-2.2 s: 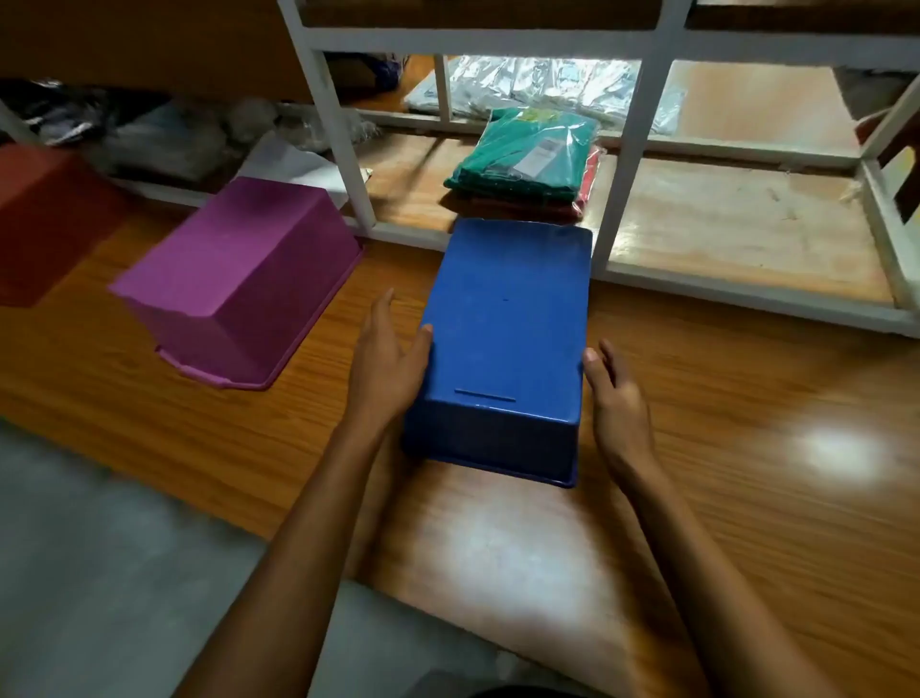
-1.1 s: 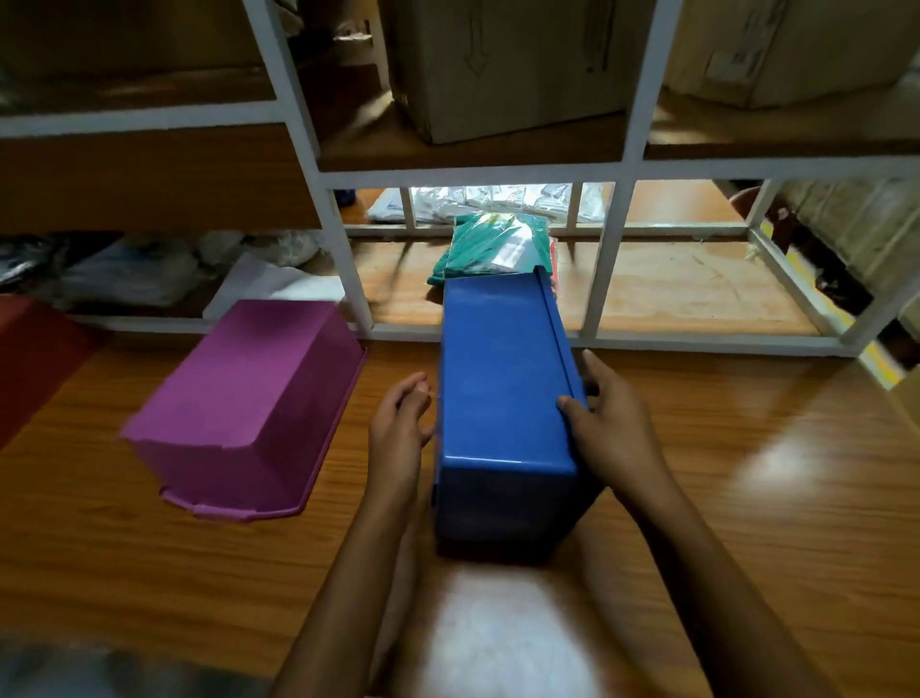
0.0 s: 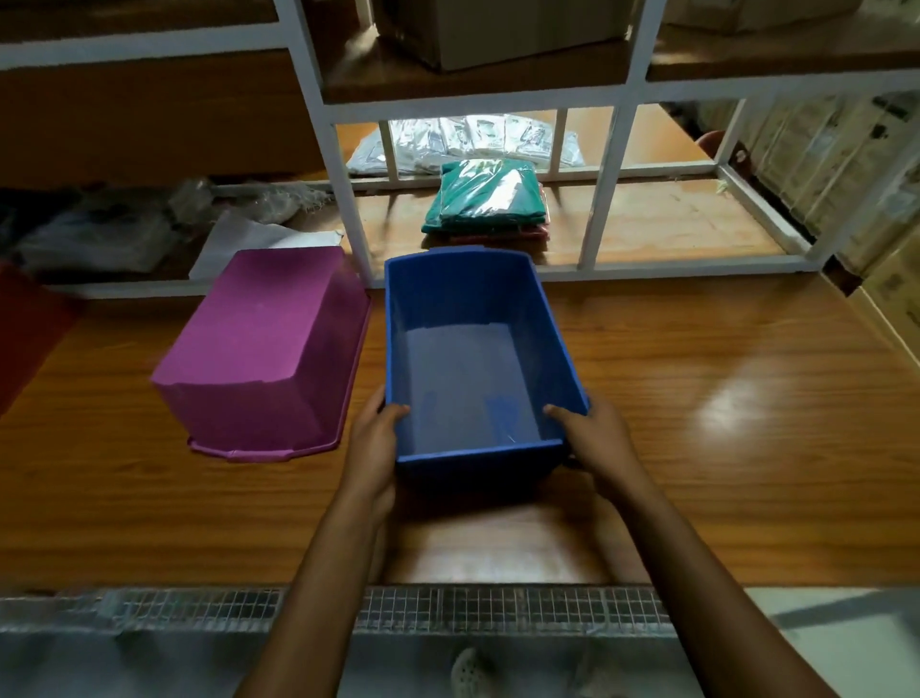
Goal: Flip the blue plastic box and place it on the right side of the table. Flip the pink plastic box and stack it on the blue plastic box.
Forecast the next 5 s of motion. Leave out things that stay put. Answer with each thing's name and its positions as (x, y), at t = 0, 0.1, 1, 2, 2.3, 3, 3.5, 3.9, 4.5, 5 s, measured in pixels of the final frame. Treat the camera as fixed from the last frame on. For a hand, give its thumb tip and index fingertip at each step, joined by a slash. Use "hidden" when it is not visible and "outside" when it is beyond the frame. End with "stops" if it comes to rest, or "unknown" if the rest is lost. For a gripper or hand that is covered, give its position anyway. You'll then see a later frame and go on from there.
blue plastic box: (477, 366) (487, 370) outside outside outside outside outside outside hidden hidden
left hand: (407, 411)/(413, 384) (413, 419)/(422, 386) (899, 629)/(854, 575) (848, 368)/(842, 368) (858, 330)/(862, 332) (871, 303)/(882, 304) outside (915, 479)/(842, 439) outside/(398, 686) (214, 454)/(148, 427)
right hand: (542, 407)/(556, 396) (550, 417)/(564, 397) outside outside outside outside outside outside (570, 680)/(536, 543) (307, 447)/(310, 372)

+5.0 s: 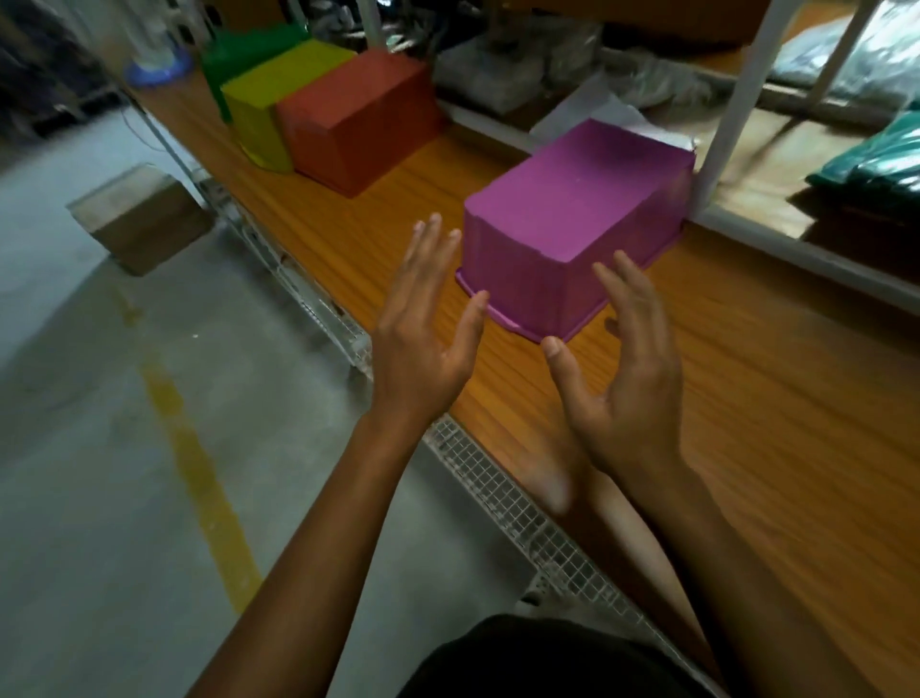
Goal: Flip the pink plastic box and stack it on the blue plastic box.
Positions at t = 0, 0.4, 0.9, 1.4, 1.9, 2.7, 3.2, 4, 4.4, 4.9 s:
pink plastic box: (578, 223) (578, 223) (556, 229) (571, 214) (531, 186) (487, 177) (475, 181) (466, 234) (500, 304) (536, 507)
left hand: (483, 288)/(453, 237) (523, 180)/(506, 131) (557, 164)/(550, 131) (554, 146)/(558, 147) (520, 90)/(535, 108) (445, 128)/(463, 109) (419, 154)/(430, 149) (385, 217)/(404, 198) (412, 270)/(440, 244) (467, 381)/(512, 370)
right hand: (554, 333)/(601, 266) (570, 212)/(623, 175) (577, 206)/(664, 197) (580, 121)/(617, 162) (516, 131)/(596, 120) (500, 223)/(552, 181) (506, 200)/(532, 197) (446, 297)/(492, 288) (440, 391)/(482, 398) (413, 563)/(454, 626)

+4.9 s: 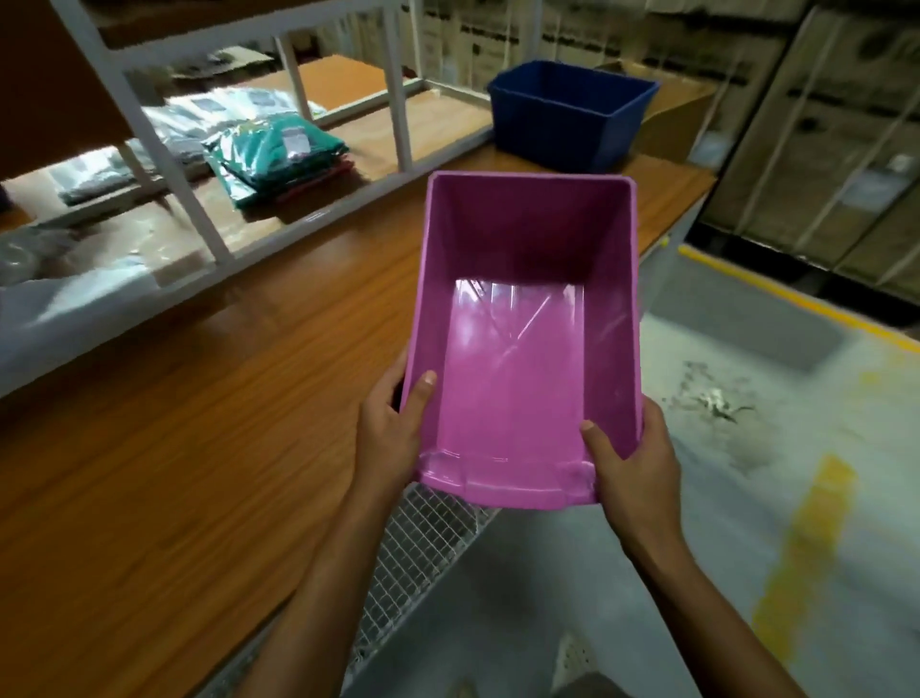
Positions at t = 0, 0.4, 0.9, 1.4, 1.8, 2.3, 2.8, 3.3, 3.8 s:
pink plastic box: (523, 343) (728, 319) (877, 223) (822, 103) outside outside (630, 6) (603, 55) (623, 38)
left hand: (427, 373)/(414, 344) (632, 319)/(632, 294) (790, 228)/(768, 214) (752, 112)/(762, 90) (709, 8)/outside outside (612, 10)/(594, 15) (588, 58)/(574, 70) (610, 42)/(582, 41)
right hand: (585, 420)/(615, 389) (775, 404)/(808, 387) outside (859, 156)/(881, 136) (798, 45)/(817, 18) (722, 8)/outside (662, 14)/(649, 10) (632, 47)/(629, 51) (642, 40)/(633, 21)

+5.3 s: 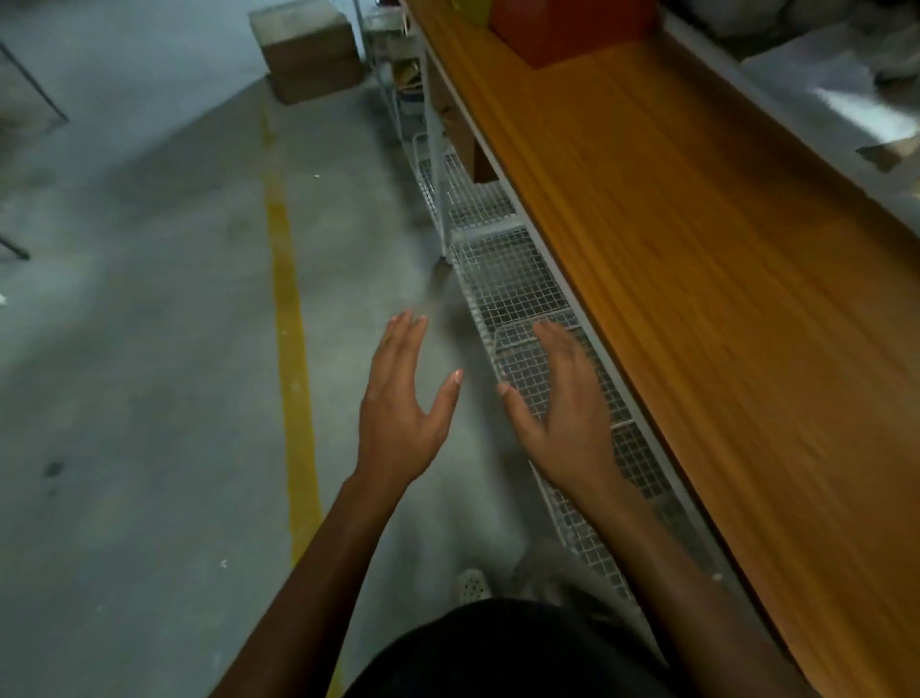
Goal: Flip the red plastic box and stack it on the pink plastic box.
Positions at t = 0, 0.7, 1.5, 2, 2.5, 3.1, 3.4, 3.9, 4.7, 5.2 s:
red plastic box: (572, 26) (572, 26) (572, 26) (572, 26) (578, 22) (595, 11) (605, 13) outside (611, 48) (617, 54)
left hand: (455, 368)/(420, 318) (381, 143)/(349, 116) outside outside outside outside outside outside outside outside
right hand: (504, 381)/(535, 322) (424, 136)/(442, 110) outside outside outside outside outside outside outside outside/(643, 7)

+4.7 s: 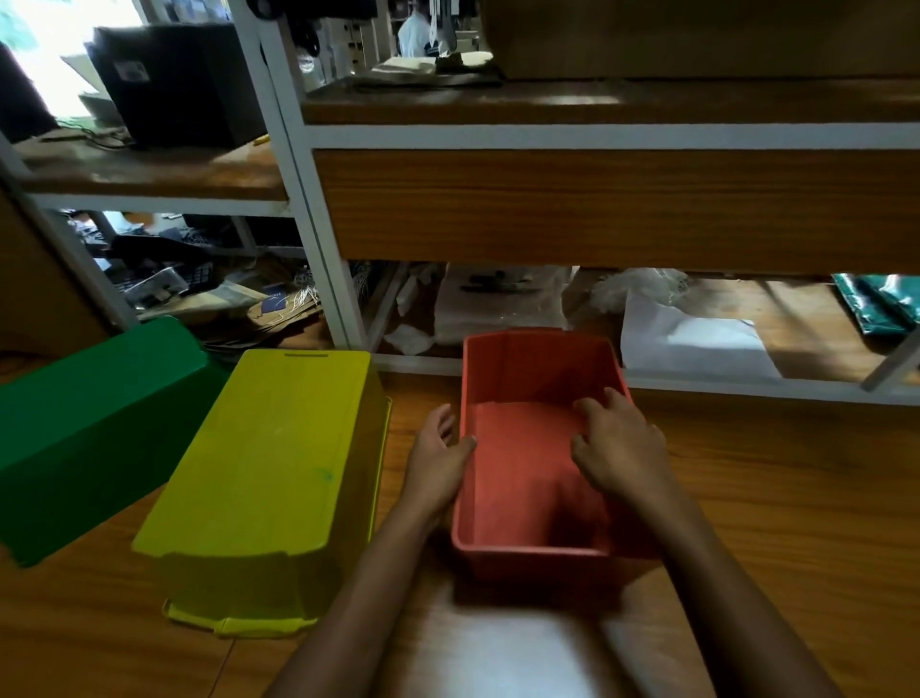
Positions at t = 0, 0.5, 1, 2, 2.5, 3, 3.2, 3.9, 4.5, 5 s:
red plastic box: (543, 461) (551, 455) (544, 457) outside outside hidden hidden hidden hidden hidden
left hand: (477, 435)/(451, 403) (458, 430)/(476, 438) (463, 422)/(487, 432) outside outside unknown
right hand: (575, 434)/(580, 398) (623, 443)/(631, 436) (609, 440)/(627, 442) outside unknown

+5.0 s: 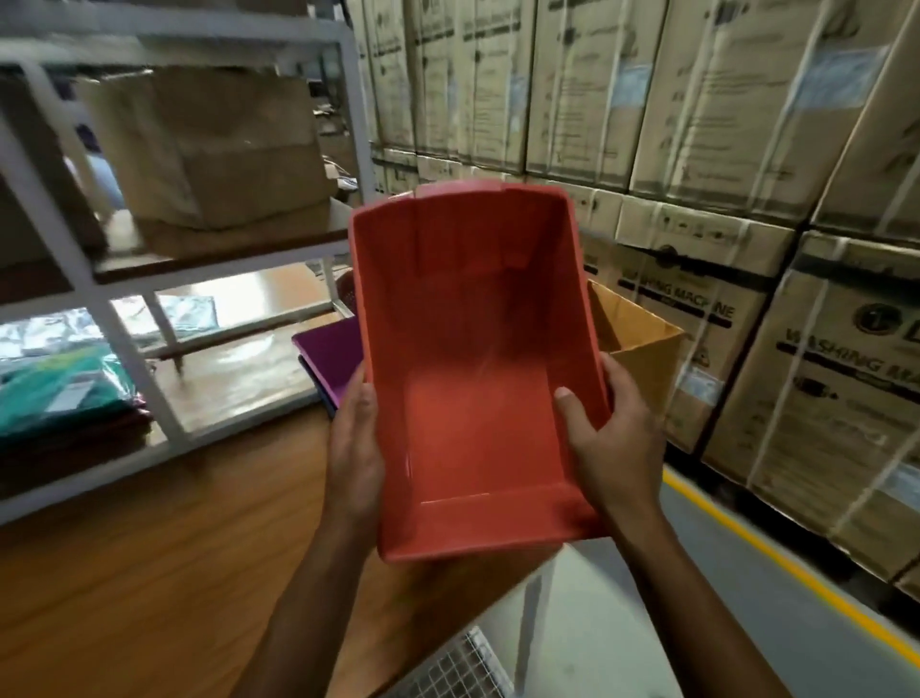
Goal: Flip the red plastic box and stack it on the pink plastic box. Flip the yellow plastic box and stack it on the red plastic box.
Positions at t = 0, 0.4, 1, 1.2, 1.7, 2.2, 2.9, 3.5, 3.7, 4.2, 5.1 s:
red plastic box: (479, 371) (402, 259) (391, 342) (396, 347) (393, 348) (393, 348) hidden hidden hidden hidden hidden
left hand: (372, 386)/(388, 357) (307, 252)/(316, 237) (328, 310)/(328, 329) (344, 319)/(332, 327) (385, 339)/(320, 315) (298, 600)/(216, 614) unknown
right hand: (564, 385)/(591, 345) (463, 252)/(475, 233) (412, 305)/(426, 314) (421, 319)/(428, 312) (438, 331)/(434, 287) (365, 535)/(338, 498) outside unknown

